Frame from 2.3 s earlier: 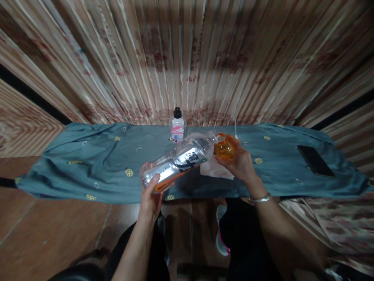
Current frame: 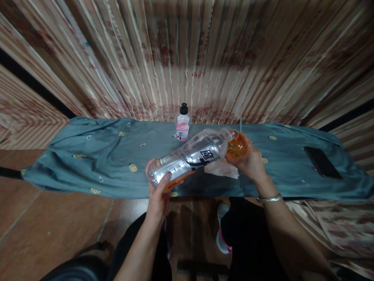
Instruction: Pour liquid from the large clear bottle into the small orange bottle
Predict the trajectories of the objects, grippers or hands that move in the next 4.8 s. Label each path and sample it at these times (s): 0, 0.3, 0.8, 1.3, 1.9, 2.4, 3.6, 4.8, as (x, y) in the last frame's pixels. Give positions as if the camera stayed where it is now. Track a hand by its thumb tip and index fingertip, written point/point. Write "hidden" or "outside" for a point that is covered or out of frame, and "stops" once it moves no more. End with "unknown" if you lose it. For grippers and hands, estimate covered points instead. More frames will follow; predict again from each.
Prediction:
large clear plastic bottle with silver label: (190, 158) (190, 158) (191, 158) (190, 160) (192, 161) (193, 163) (197, 163) (199, 162)
small translucent orange bottle: (236, 146) (237, 146) (237, 146) (237, 146) (239, 147) (242, 149) (244, 148) (245, 148)
left hand: (170, 171)/(156, 160) (162, 173)/(156, 161) (156, 172)/(156, 162) (158, 172)/(156, 164) (161, 172)/(159, 164) (161, 173)/(160, 164) (168, 176)/(161, 165) (177, 177)/(164, 165)

